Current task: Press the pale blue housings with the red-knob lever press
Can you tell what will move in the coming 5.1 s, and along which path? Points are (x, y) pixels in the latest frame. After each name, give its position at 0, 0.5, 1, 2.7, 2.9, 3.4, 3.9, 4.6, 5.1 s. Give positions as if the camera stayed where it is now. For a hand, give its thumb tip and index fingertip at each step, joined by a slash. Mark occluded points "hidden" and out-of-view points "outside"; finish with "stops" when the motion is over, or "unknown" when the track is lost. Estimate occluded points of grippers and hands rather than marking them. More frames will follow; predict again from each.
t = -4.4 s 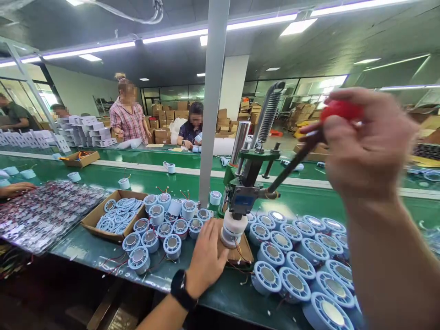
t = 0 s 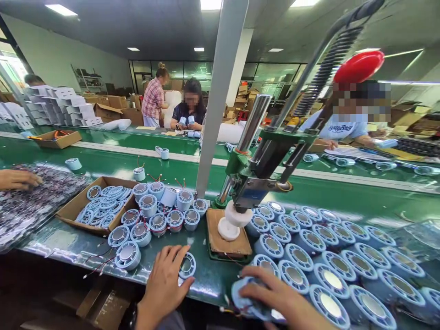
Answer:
red-knob press lever: (322, 119) (322, 119) (322, 119) (350, 146) (305, 129) (326, 120) stops
pale blue housing: hidden (219, 273) (216, 272) (232, 230) (232, 230) (232, 230) (234, 230) outside hidden
pale blue housing: hidden hidden hidden (195, 218) (193, 231) (197, 241) (197, 241) (198, 233) (197, 235)
pale blue spoked ring: (186, 265) (206, 267) (214, 267) hidden hidden hidden hidden outside hidden
left hand: (184, 275)/(189, 245) (201, 277)/(201, 244) (211, 280)/(210, 244) (212, 236)/(214, 213) (203, 255)/(208, 232) (188, 209)/(198, 195) (180, 199)/(189, 185) (202, 240)/(202, 224) (80, 193)/(89, 187)

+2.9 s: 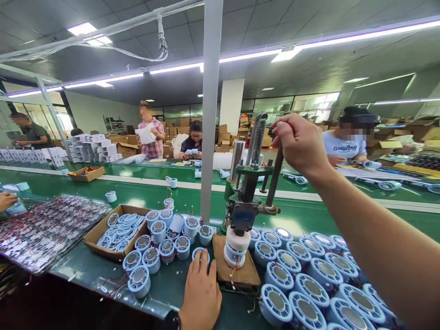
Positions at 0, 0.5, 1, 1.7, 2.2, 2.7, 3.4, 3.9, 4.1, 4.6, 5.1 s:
pale blue housing: (234, 256) (234, 256) (235, 254) outside hidden hidden hidden hidden hidden hidden hidden
pale blue housing: (200, 258) (203, 266) (203, 266) (205, 260) (204, 263) (204, 263) (224, 308) (224, 310) (219, 308) (219, 307) (219, 303)
pale blue spoked ring: hidden hidden hidden hidden hidden hidden (197, 294) (197, 287) (219, 300) stops
left hand: (210, 284)/(215, 259) (194, 234)/(203, 221) (187, 223)/(195, 211) (207, 265)/(208, 250) (108, 216)/(114, 212) (128, 232)/(127, 228) (187, 277)/(192, 274) (198, 303)/(201, 271) (216, 313)/(211, 269) (218, 314)/(215, 273) (220, 316)/(213, 282)
right hand: (279, 120)/(269, 125) (245, 248)/(272, 227) (231, 248)/(252, 229) outside unknown

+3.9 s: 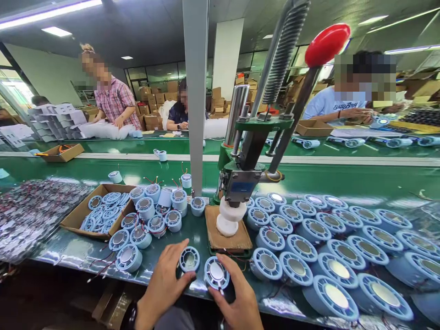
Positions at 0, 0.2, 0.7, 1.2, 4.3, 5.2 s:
pale blue housing: (217, 274) (212, 273) (212, 271) (211, 267) outside hidden
pale blue spoked ring: (189, 259) (212, 269) (212, 267) (212, 266) hidden hidden
left hand: (191, 273)/(192, 244) (208, 280)/(202, 242) (211, 279)/(207, 245) (212, 280)/(206, 251) unknown
right hand: (216, 280)/(216, 258) (218, 278)/(218, 256) (214, 276)/(222, 251) (253, 246)/(237, 209) outside (286, 210)/(284, 195)

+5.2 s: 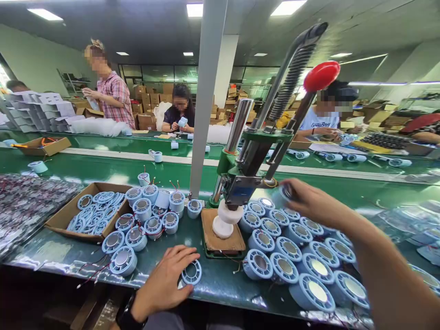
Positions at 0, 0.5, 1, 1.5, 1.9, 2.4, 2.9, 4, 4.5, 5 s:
red-knob press lever: (296, 122) (296, 122) (296, 122) (296, 122) (296, 122) (296, 122) (294, 123) (309, 154) (302, 123) (302, 123)
pale blue housing: (282, 194) (225, 279) (217, 273) (221, 273) (210, 276) (212, 277) (205, 231) (222, 229) (222, 227) (215, 234)
pale blue housing: (123, 261) (123, 261) (123, 261) (123, 261) (123, 261) (123, 261) (123, 261) (123, 261) (141, 266) hidden
pale blue spoked ring: (191, 272) (190, 258) (184, 283) (189, 277) (210, 271) (212, 274) (205, 228) hidden hidden hidden
left hand: (187, 285)/(200, 256) (185, 269)/(192, 246) (175, 287)/(194, 255) (185, 296)/(193, 262) (206, 289)/(200, 248) (214, 285)/(206, 253) (212, 246)/(206, 222) (226, 246)/(219, 213) (146, 286)/(150, 258) (138, 236)/(151, 220)
right hand: (280, 214)/(278, 201) (241, 297)/(212, 271) (218, 281)/(213, 258) (222, 283)/(215, 265) (219, 283)/(217, 259) (218, 286)/(214, 261) (329, 80)/(324, 60) (386, 72)/(354, 63) (214, 222)/(237, 203) (228, 236)/(240, 221)

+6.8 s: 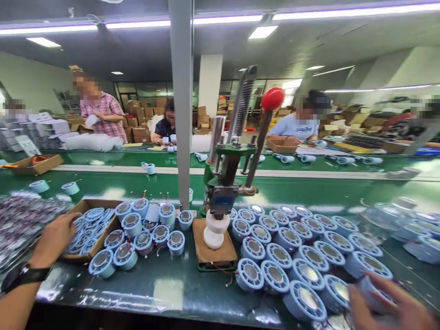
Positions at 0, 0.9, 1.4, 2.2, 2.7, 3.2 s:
pale blue housing: hidden (210, 292) (207, 289) (207, 292) (205, 287) (195, 236)
pale blue spoked ring: hidden (183, 285) (181, 274) (207, 287) (206, 285) (196, 233)
left hand: (74, 222)/(80, 220) (177, 276)/(183, 262) (179, 283)/(180, 256) (207, 300)/(207, 261) (208, 293)/(199, 264) (204, 246)/(197, 227)
right hand: (347, 286)/(354, 265) (208, 300)/(206, 282) (209, 298)/(210, 275) (210, 296)/(224, 261) (264, 202)/(256, 171) (268, 86)/(250, 100)

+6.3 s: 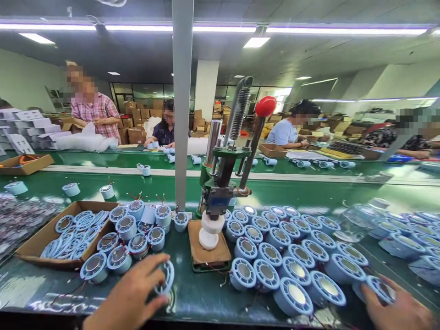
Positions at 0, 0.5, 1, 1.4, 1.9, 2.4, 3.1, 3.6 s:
pale blue housing: hidden hidden hidden (207, 296) (196, 288) (194, 286) (210, 238) (209, 238)
pale blue spoked ring: (164, 276) (178, 274) (179, 276) (178, 277) (196, 283) (194, 281) hidden hidden
left hand: (158, 284)/(160, 279) (176, 285)/(178, 279) (176, 291)/(182, 260) (171, 293)/(183, 262) (190, 297)/(191, 260) (195, 292)/(191, 263) (216, 236)/(212, 217) (198, 241)/(196, 220)

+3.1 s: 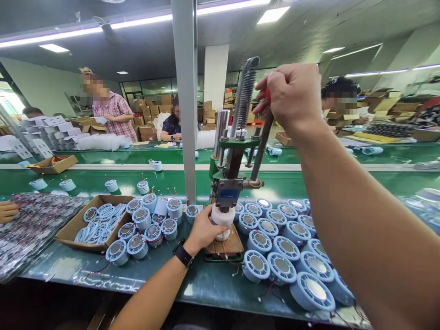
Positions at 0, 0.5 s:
left hand: (227, 229)/(222, 210) (209, 233)/(207, 213)

